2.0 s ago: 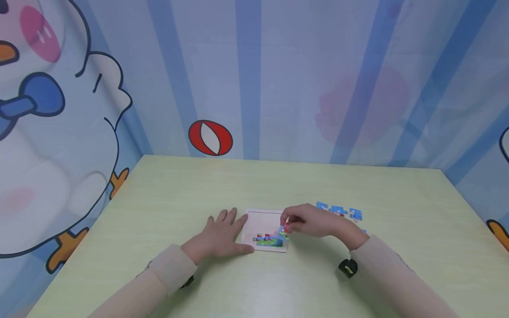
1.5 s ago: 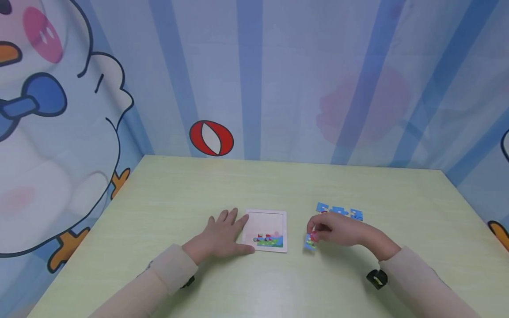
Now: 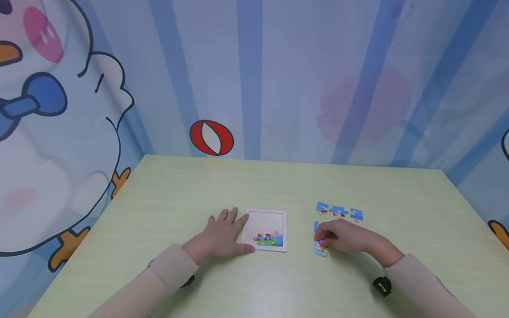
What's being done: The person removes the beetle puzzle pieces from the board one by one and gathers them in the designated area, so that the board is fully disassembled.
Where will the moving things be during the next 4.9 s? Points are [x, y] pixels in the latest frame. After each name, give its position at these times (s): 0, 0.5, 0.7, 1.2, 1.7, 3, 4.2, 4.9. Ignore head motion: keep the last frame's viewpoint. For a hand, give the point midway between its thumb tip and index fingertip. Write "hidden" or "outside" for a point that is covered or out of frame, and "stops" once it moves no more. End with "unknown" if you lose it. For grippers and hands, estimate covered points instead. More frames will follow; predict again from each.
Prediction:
right hand: [313, 237] [313, 231] [310, 227] [293, 222] [276, 225] [262, 235] stops

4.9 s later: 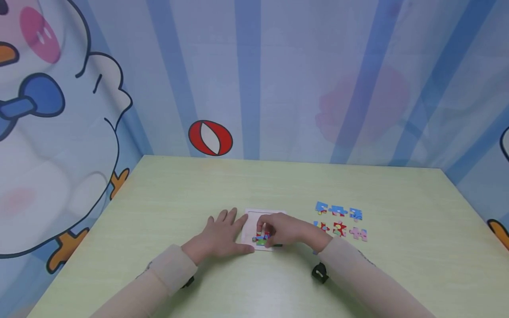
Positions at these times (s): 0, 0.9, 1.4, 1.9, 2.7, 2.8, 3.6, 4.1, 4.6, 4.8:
green and red edge puzzle piece: [262, 239] [263, 238] [275, 229] [300, 228] [330, 245] [334, 247] [343, 253] stops
right hand: [261, 233] [261, 227] [274, 221] [297, 221] [324, 234] [327, 237] [336, 242] stops

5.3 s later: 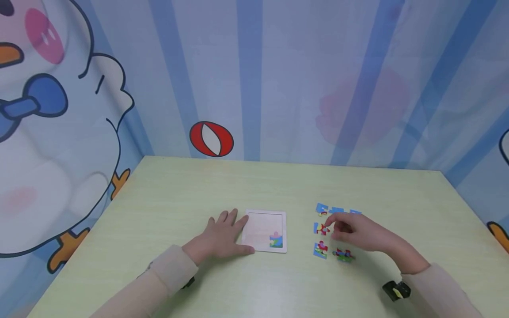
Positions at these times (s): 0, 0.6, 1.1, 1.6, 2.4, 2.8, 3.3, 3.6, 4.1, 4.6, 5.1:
right hand: [322, 227] [298, 223] [282, 226] [273, 231] [272, 235] [272, 236] [272, 237] [272, 236] [272, 235] [272, 232] [276, 228]

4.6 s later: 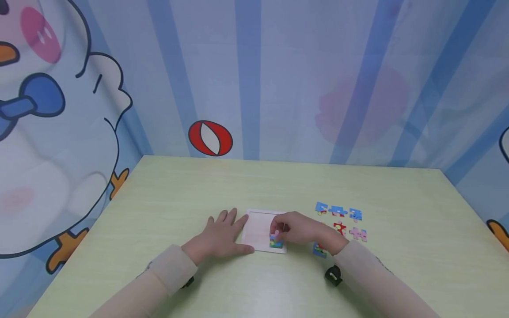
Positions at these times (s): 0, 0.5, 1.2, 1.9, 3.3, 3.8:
pink, green and blue corner puzzle piece: [276, 240] [280, 240] [321, 244] [355, 258] [366, 257] [365, 257]
right hand: [271, 231] [276, 228] [314, 231] [343, 246] [353, 244] [353, 242]

